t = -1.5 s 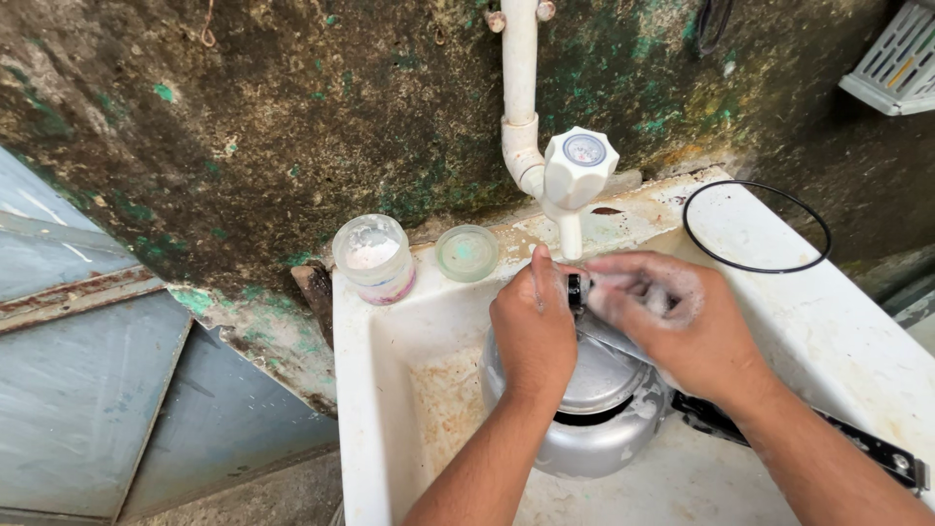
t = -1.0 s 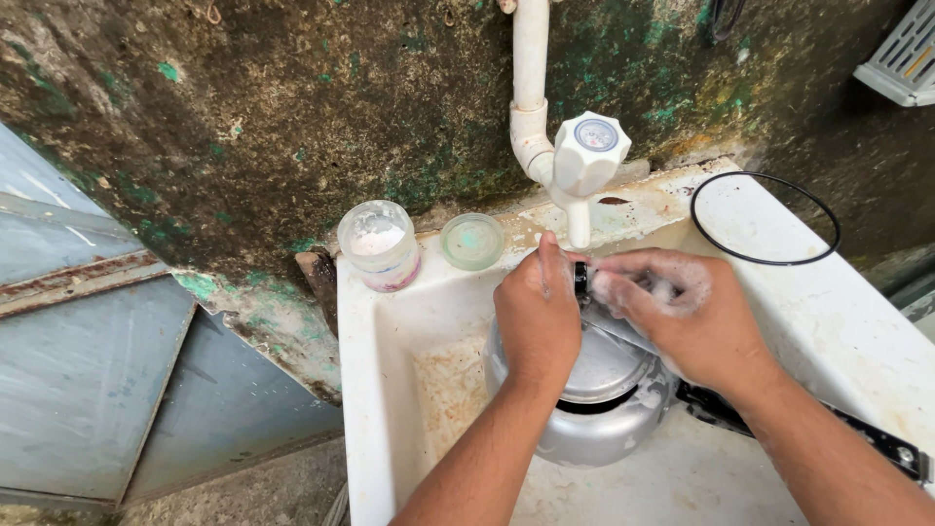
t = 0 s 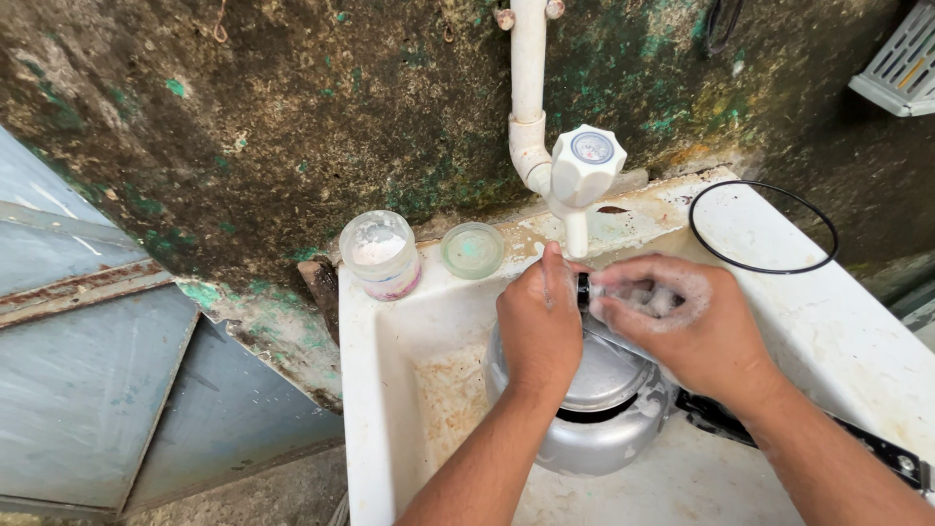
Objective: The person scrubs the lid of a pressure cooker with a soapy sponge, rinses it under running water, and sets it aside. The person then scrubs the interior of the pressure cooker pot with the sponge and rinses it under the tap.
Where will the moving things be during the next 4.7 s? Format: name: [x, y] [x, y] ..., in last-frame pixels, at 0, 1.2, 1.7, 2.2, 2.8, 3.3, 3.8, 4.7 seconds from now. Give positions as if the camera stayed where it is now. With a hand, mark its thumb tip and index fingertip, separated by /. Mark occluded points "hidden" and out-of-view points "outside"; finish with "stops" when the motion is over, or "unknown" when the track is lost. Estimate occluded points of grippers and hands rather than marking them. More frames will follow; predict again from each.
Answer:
grey soapy scrubbing pad: [657, 302] [655, 302] [652, 299] [837, 229] [808, 212] [621, 275] [644, 269] [615, 280]
black whistle cover: [583, 291] [581, 290] [575, 287] [545, 273] [532, 261] [559, 268] [589, 265] [561, 281]
steel whistle weight: hidden hidden hidden hidden hidden hidden [552, 267] [528, 281]
left hand: [556, 249]/[583, 276] [550, 249]/[577, 277] [544, 248]/[573, 274] [515, 239]/[551, 268] [507, 229]/[551, 256] [536, 238]/[557, 259] [527, 235]/[561, 265] [515, 251]/[536, 257]
right hand: [607, 314]/[603, 288] [604, 305]/[598, 277] [611, 310]/[606, 284] [772, 251]/[789, 236] [750, 221]/[790, 191] [573, 279]/[567, 269] [589, 291]/[596, 261] [569, 308]/[590, 282]

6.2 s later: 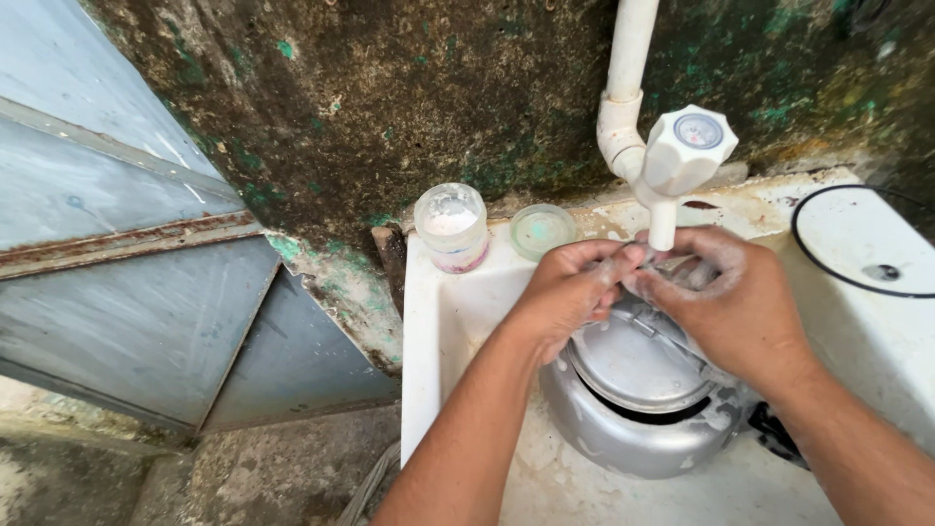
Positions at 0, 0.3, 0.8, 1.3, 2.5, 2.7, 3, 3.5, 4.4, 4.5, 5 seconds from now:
grey soapy scrubbing pad: [692, 273] [739, 252] [742, 140] [749, 136] [750, 292] [768, 287] [774, 294] [745, 283] [750, 299] [740, 298] [749, 310]
white tap knob: [690, 146] [690, 146] [702, 131] [697, 130] [686, 132] stops
black whistle cover: hidden [620, 270] [641, 277] [655, 265] [712, 252] [720, 257] [700, 251] [696, 239] hidden hidden hidden
left hand: [638, 249]/[641, 262] [628, 251]/[623, 274] [635, 271]/[648, 271] [644, 262]/[654, 264] [698, 246]/[705, 235] [718, 263]/[725, 260] [687, 250]/[695, 244] [687, 247]/[689, 242] [683, 256]/[739, 250] [680, 265]/[727, 261] [694, 261]/[754, 260]
right hand: [638, 285]/[645, 251] [677, 242]/[688, 189] [666, 160]/[720, 99] [663, 170]/[684, 78] [725, 288]/[709, 243] [749, 285]/[737, 236] [745, 314]/[706, 250] [755, 296]/[721, 238] [719, 307]/[711, 250] [724, 316]/[698, 252] [760, 343]/[723, 312]

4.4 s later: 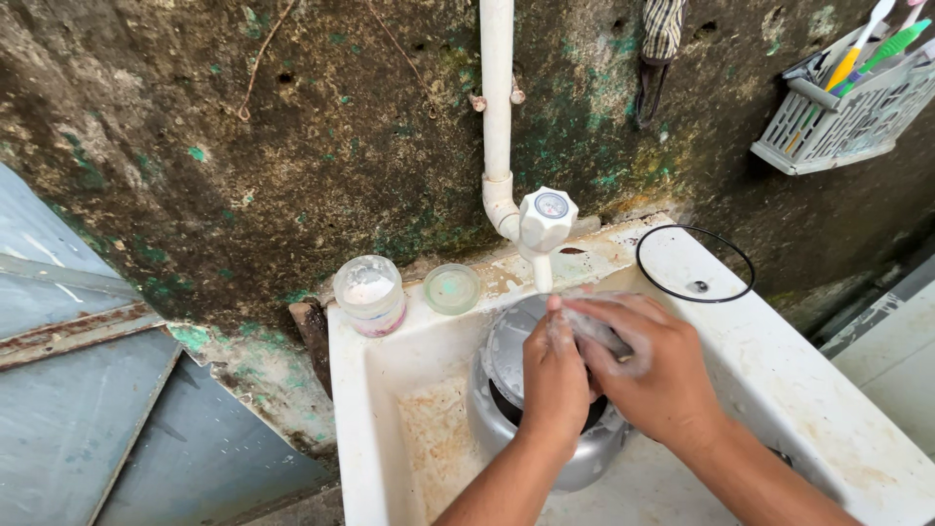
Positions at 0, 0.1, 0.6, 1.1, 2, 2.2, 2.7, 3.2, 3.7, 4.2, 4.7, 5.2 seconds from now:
grey soapy scrubbing pad: [602, 333] [596, 333] [604, 341] [568, 355] [613, 382] [642, 371] [582, 363] [590, 353] [595, 354] [606, 331] [606, 347] [624, 336]
black whistle cover: hidden hidden hidden [563, 327] hidden hidden hidden [570, 352] [573, 356] [582, 341] hidden hidden
left hand: [557, 307]/[594, 298] [556, 314]/[588, 306] [565, 310]/[604, 304] [551, 315]/[574, 297] [568, 333]/[602, 335] [574, 335]/[608, 351] [559, 332]/[588, 322] [552, 323]/[582, 317] [553, 325]/[582, 320] [561, 315]/[588, 302] [562, 314]/[592, 310] [591, 327]/[603, 312]
right hand: [584, 342]/[571, 301] [589, 349]/[563, 304] [615, 364]/[587, 345] [584, 416]/[552, 369] [598, 398]/[591, 360] [629, 357]/[612, 341] [591, 402]/[562, 368] [591, 372]/[577, 332] [595, 371]/[577, 336] [610, 345]/[593, 312] [612, 364]/[585, 331] [617, 373]/[594, 316]

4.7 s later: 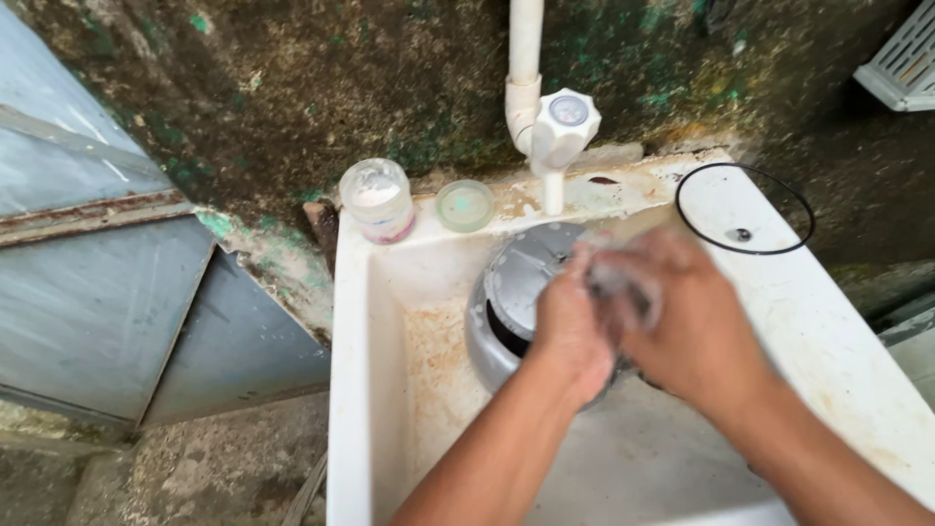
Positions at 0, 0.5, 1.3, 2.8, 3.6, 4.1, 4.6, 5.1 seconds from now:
grey soapy scrubbing pad: [618, 281] [644, 272] [805, 214] [708, 230] [616, 255] [615, 253] [622, 247] [690, 209]
steel whistle weight: hidden [610, 283] [616, 254] hidden hidden hidden hidden [601, 239]
left hand: [580, 242]/[616, 242] [608, 258]/[626, 244] [630, 263]/[636, 225] [652, 193]/[652, 188] [567, 243]/[601, 238] [566, 246]/[599, 241] [576, 245]/[595, 235] [589, 229]/[599, 218]
right hand: [621, 300]/[597, 260] [628, 311]/[614, 246] [781, 185]/[779, 180] [700, 204]/[693, 197] [621, 293]/[597, 255] [623, 289]/[597, 257] [631, 274]/[609, 245] [675, 230]/[675, 201]

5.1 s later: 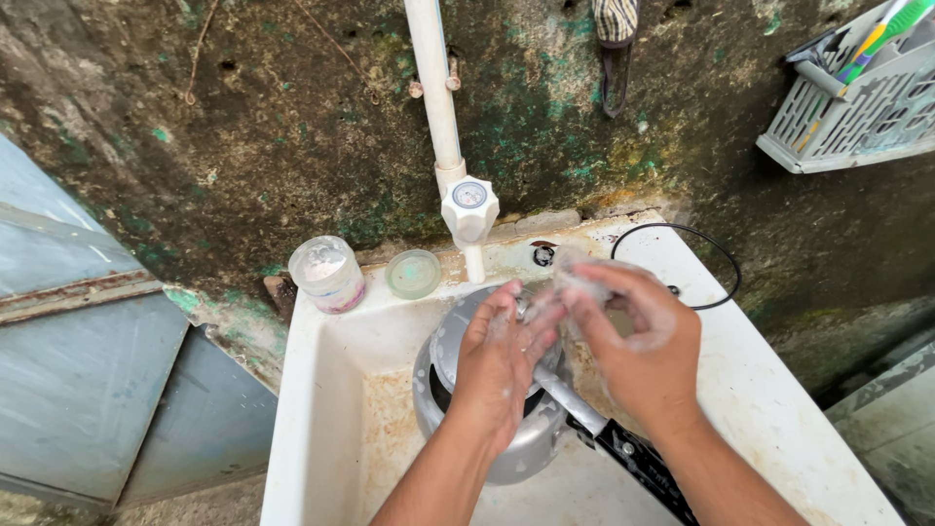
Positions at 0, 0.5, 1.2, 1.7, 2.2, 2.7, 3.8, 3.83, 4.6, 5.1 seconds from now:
grey soapy scrubbing pad: [584, 281] [544, 307] [559, 311] [565, 316] [559, 314] [556, 312] [602, 302] [612, 306] [606, 310] [475, 232]
steel whistle weight: [522, 307] [514, 286] [522, 302] [528, 302] [529, 319] [531, 318] [518, 328] [515, 324] [416, 307] [422, 313]
left hand: [508, 298]/[522, 288] [506, 295]/[520, 276] [532, 307]/[542, 287] [538, 319]/[528, 273] [531, 339]/[521, 312] [531, 341]/[515, 325] [506, 296]/[530, 330] [503, 296]/[528, 333] [408, 289]/[422, 284] [406, 290]/[421, 289]
right hand: [573, 300]/[572, 274] [543, 316]/[546, 288] [564, 318]/[557, 289] [562, 318]/[556, 291] [550, 330]/[540, 309] [555, 321]/[544, 296] [627, 282]/[608, 262] [628, 283]/[608, 261] [605, 248]/[583, 261] [479, 159]/[487, 212]

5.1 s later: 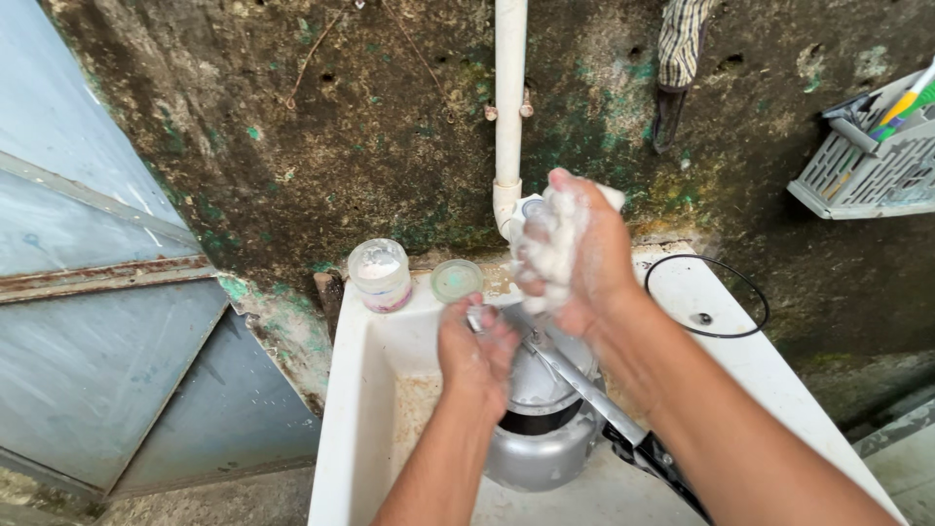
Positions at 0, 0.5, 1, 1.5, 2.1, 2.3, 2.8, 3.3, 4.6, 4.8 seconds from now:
grey soapy scrubbing pad: [548, 245] [522, 288] [568, 308] [545, 351] [722, 264] [715, 240] [640, 239] hidden [632, 249] [632, 249]
pressure cooker lid with black handle: [541, 362] [541, 362] [541, 362] [541, 362] [541, 362] [541, 362] [541, 362] [541, 362] [540, 351] [561, 343]
white tap knob: [526, 215] [526, 215] [526, 215] [526, 215] [526, 215] [526, 215] [526, 215] [545, 220] stops
steel whistle weight: [476, 319] hidden hidden hidden [563, 357] [567, 350] hidden hidden hidden hidden
left hand: [464, 296]/[477, 296] [500, 295]/[541, 283] [527, 311]/[571, 299] [538, 326]/[578, 308] [561, 347]/[565, 306] [569, 332]/[571, 304] [480, 301]/[500, 304] [498, 308]/[499, 297] [465, 344]/[453, 348] [464, 341]/[452, 343]
right hand: [559, 182]/[561, 228] [508, 338]/[496, 301] [531, 369]/[532, 329] [551, 394]/[529, 354] [743, 239]/[730, 233] [712, 237]/[707, 218] [638, 255]/[651, 234] [521, 231]/[554, 217] [606, 409]/[609, 392] [629, 398]/[615, 374]

